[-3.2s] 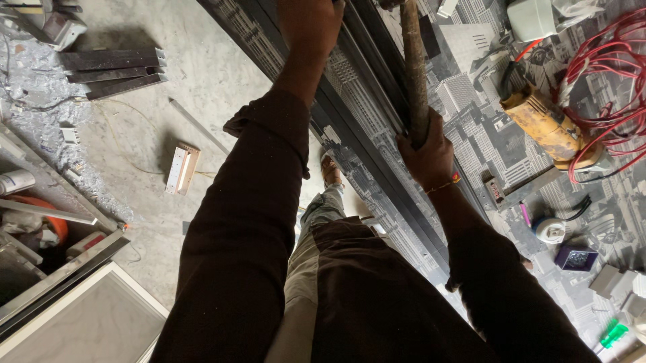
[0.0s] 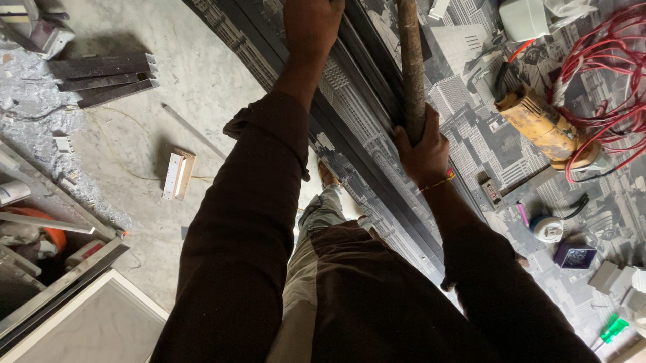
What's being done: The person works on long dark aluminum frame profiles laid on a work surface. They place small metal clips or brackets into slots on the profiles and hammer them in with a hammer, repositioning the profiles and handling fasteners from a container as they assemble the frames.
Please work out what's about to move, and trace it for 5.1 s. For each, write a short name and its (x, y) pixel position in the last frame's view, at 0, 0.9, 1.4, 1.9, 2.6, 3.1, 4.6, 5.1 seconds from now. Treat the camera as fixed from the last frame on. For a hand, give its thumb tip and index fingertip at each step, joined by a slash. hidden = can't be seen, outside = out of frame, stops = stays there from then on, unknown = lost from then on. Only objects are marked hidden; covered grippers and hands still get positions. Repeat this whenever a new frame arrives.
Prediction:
wooden-handled hammer: (412, 63) (403, 50) (424, 59) (438, 66) outside outside outside outside
small silver metal clip: hidden hidden hidden hidden (514, 288) (536, 326) (551, 302) (554, 317)
right hand: (399, 128)/(423, 103) (400, 99)/(422, 71) (414, 124)/(437, 99) (422, 129)/(449, 102) outside outside outside outside

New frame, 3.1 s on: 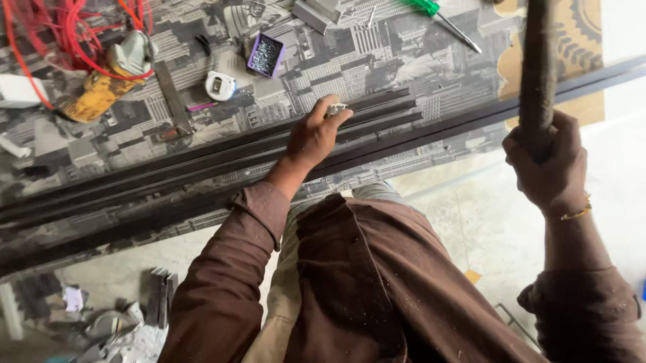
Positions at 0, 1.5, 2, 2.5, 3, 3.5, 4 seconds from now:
wooden-handled hammer: (538, 61) (493, 54) (506, 80) (502, 84) (490, 89) (467, 88) (433, 89)
small silver metal clip: (336, 109) (333, 72) (372, 65) (374, 68) (376, 66) (377, 65) (381, 61)
left hand: (332, 118)/(347, 108) (340, 75)/(337, 49) (376, 72)/(374, 53) (371, 76)/(369, 60) (374, 73)/(372, 58) (376, 72)/(374, 56) (380, 67)/(377, 51)
right hand: (509, 143)/(538, 125) (485, 121)/(506, 93) (492, 140)/(512, 116) (488, 142)/(507, 122) (481, 144)/(501, 121) (468, 144)/(482, 110) (441, 148)/(455, 109)

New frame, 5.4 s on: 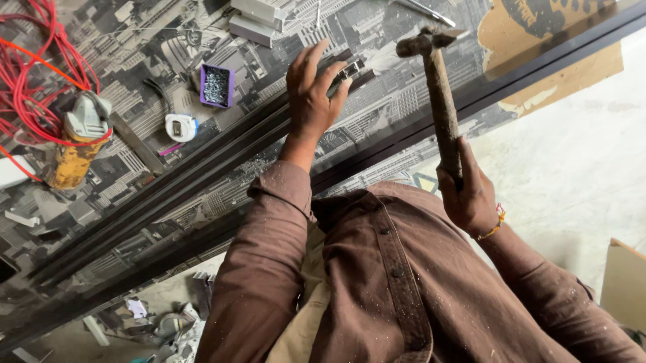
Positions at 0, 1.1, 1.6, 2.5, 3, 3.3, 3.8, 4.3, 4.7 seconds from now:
wooden-handled hammer: (441, 104) (430, 108) (408, 113) (447, 113) (450, 117) (446, 118) (441, 117) (431, 134) (442, 108)
small silver metal clip: (349, 71) (353, 68) (351, 69) (361, 80) stops
left hand: (347, 79)/(342, 63) (351, 78)/(345, 63) (354, 76)/(346, 61) (361, 88)/(357, 72) stops
right hand: (443, 174)/(464, 137) (438, 175)/(454, 138) (424, 163)/(428, 137) (451, 179)/(470, 146) (450, 181)/(471, 149) (446, 182)/(466, 150) (445, 182)/(464, 148) (437, 179)/(454, 160) (449, 172)/(463, 140)

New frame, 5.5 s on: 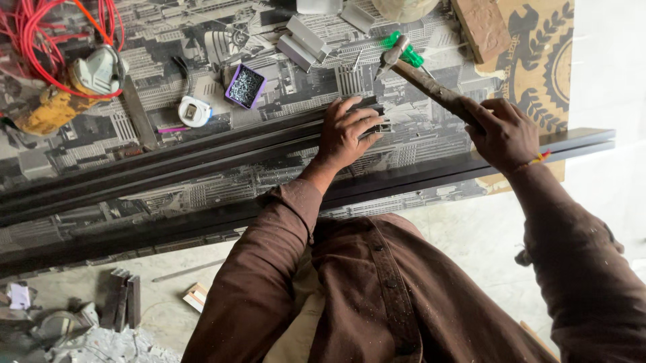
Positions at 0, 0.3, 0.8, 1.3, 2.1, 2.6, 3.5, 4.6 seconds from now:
wooden-handled hammer: (436, 93) (428, 74) (437, 75) stops
small silver metal clip: (382, 125) (363, 111) (355, 161) (317, 205) (245, 233) (227, 141) (222, 31) (222, 31)
long dark aluminum profile: (333, 196) (333, 196) (333, 196) (333, 196) (333, 196) (333, 196) (260, 211) (184, 205)
left hand: (380, 135)/(379, 119) (364, 120)/(356, 102) (343, 176)/(338, 157) (305, 220)/(297, 204) (224, 248)/(227, 233) (195, 159)/(194, 157) (186, 236)/(175, 212) (216, 251)/(179, 240)
right hand: (466, 130)/(462, 100) (459, 106)/(458, 77) (375, 165)/(370, 146) (305, 220)/(304, 203) (206, 270)/(198, 264) (287, 221)/(285, 215) (354, 191)/(358, 185) (299, 189)/(293, 159)

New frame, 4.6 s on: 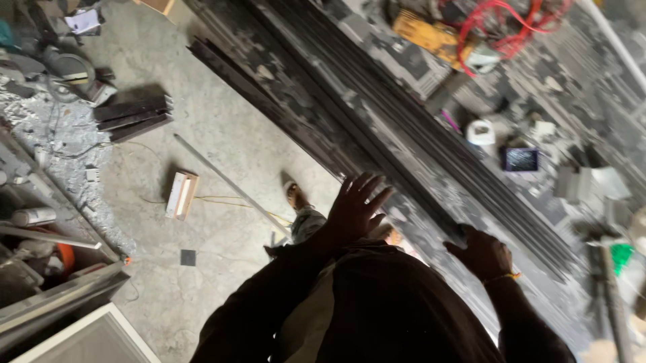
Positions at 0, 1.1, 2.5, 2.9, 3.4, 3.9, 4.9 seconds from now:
long dark aluminum profile: (389, 166) (367, 136) stops
rectangular aluminum bracket: hidden outside outside outside outside outside (179, 22)
left hand: (381, 217)/(388, 188) (163, 155)/(143, 135) outside outside outside outside unknown
right hand: (446, 247)/(461, 226) outside (218, 128)/(225, 127) outside outside outside (585, 240)/(599, 238)

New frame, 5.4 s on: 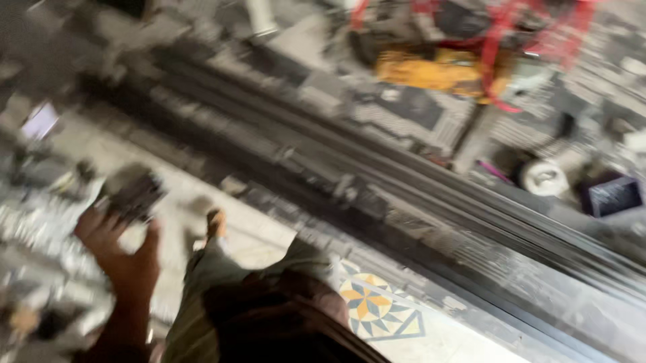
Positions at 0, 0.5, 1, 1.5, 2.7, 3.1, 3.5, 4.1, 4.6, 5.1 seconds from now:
wooden-handled hammer: outside (525, 327) (377, 319) (288, 307) (155, 108) (212, 122) (222, 120) (219, 120) (219, 120) (215, 122)
rectangular aluminum bracket: (136, 202) (106, 152) (117, 92) (117, 93) (125, 91) (126, 90) (107, 92) (117, 74) (121, 81) (129, 81)
left hand: (154, 227)/(97, 210) (138, 148)/(64, 130) (147, 103)/(84, 78) (149, 107)/(80, 81) (154, 105)/(95, 82) (155, 106)/(96, 83) (141, 104)/(77, 84) (152, 91)/(83, 64) (154, 94)/(88, 70) (160, 96)/(97, 72)

